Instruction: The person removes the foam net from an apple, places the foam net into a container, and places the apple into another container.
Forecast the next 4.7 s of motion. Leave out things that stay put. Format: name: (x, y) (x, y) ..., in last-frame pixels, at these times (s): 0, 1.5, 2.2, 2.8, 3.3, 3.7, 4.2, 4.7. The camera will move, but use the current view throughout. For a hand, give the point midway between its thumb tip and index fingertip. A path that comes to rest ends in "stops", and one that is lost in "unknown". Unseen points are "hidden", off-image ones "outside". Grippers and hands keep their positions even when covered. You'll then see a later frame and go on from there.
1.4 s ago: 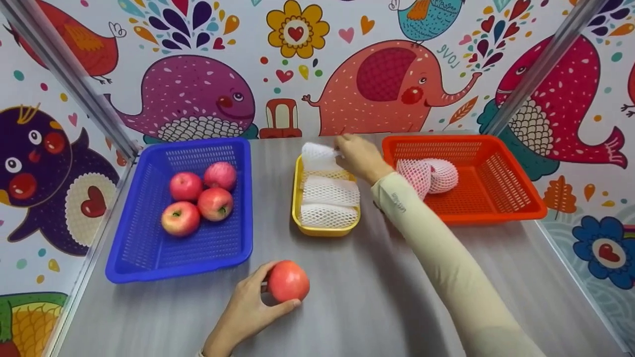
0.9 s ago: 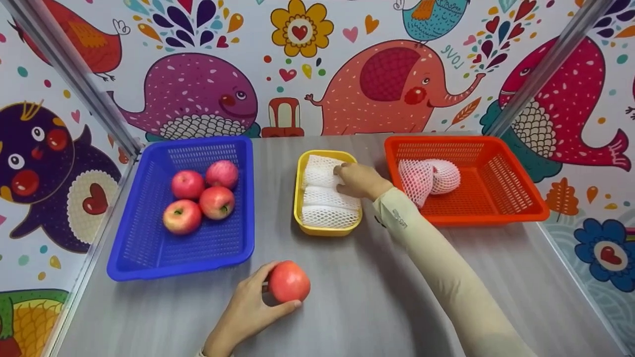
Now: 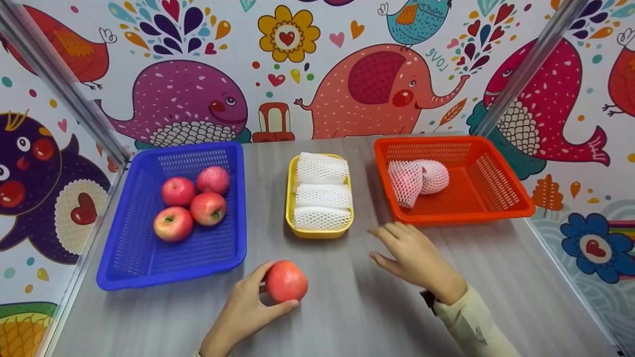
orange-red apple: (286, 282) (214, 236) (210, 246) (167, 259) stops
left hand: (288, 285) (215, 246) (220, 238) (267, 280) (273, 286) (277, 290) stops
right hand: (369, 246) (379, 266) (382, 263) (387, 257) (413, 183) (403, 186) (399, 181) (396, 182)

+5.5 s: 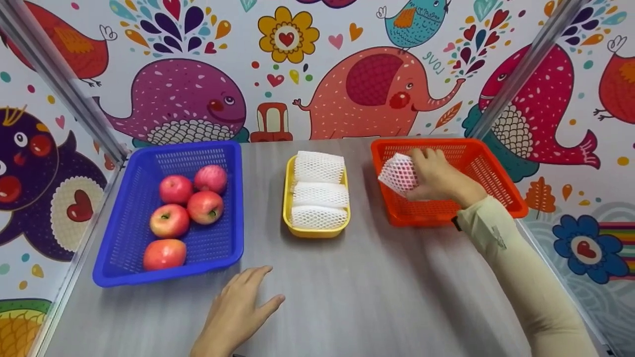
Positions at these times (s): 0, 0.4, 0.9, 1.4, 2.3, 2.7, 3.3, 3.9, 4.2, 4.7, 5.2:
deep pink-red apple: (403, 175) (373, 230) (341, 284) (331, 292) (312, 288) (293, 286) (284, 294) (280, 295) (276, 292) (263, 277) (231, 242)
white foam net: (399, 174) (368, 229) (336, 284) (326, 292) (315, 290) (330, 273) (315, 155) (316, 189) (320, 184) stops
left hand: (278, 289) (278, 289) (280, 291) (302, 295) (313, 295) (297, 289) (289, 296) (285, 298) (282, 295) (270, 276) (236, 243)
right hand: (403, 184) (373, 234) (340, 286) (329, 292) (326, 289) (357, 263) (342, 159) (327, 202) (333, 196) (351, 227) (362, 251)

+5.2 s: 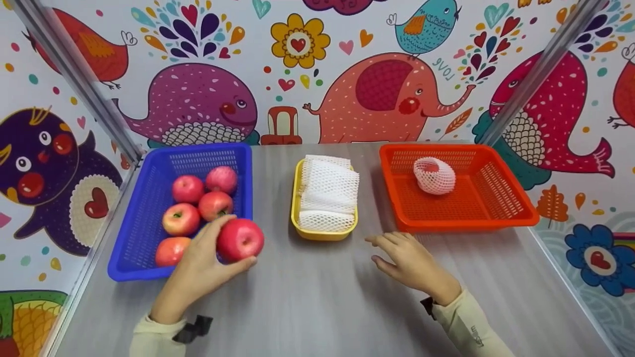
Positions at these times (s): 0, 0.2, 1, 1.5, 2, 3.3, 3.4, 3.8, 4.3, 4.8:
deep pink-red apple: (240, 241) (224, 220) (222, 234) (227, 234) (222, 232) stops
red apple: (435, 177) (435, 177) (435, 177) (435, 177) (435, 177) (435, 177) (432, 176) (438, 175) (431, 173) (423, 169)
white foam net: (435, 178) (435, 178) (435, 178) (435, 178) (435, 178) (435, 178) (431, 177) (436, 175) (428, 172) (419, 168)
left hand: (245, 242) (229, 223) (226, 233) (237, 235) (267, 270) (281, 291) (283, 294) (279, 298) (279, 296) (283, 294)
right hand: (369, 254) (373, 256) (376, 265) (374, 267) (371, 272) (425, 164) (422, 175) (433, 183) unknown

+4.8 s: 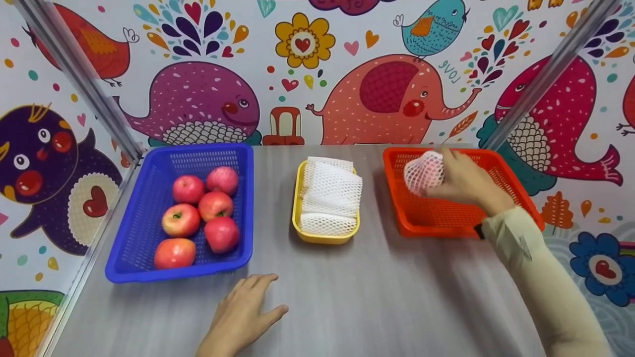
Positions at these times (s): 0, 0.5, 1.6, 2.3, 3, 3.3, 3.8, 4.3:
red apple: (428, 175) (382, 256) (341, 293) (326, 303) (305, 301) (302, 302) (299, 302) (294, 302)
white foam net: (424, 174) (379, 256) (338, 293) (327, 303) (353, 272) (347, 193) (325, 142) (325, 189)
left hand: (283, 299) (287, 300) (313, 300) (315, 309) (302, 299) (300, 300) (297, 299) (292, 300)
right hand: (425, 179) (378, 260) (338, 294) (329, 306) (364, 268) (364, 198) (338, 153) (316, 213)

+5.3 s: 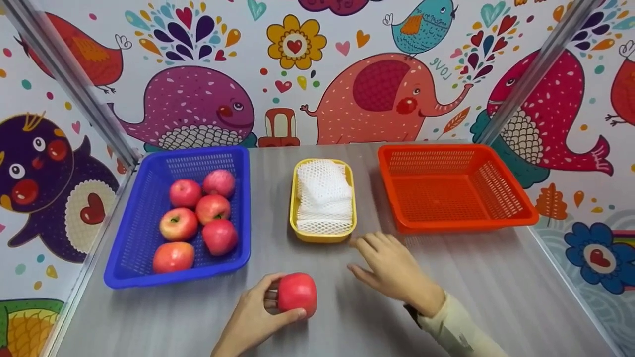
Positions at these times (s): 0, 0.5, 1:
red apple: (297, 296) (268, 264) (200, 235)
left hand: (294, 295) (268, 268) (201, 235)
right hand: (349, 259) (360, 273) (360, 278)

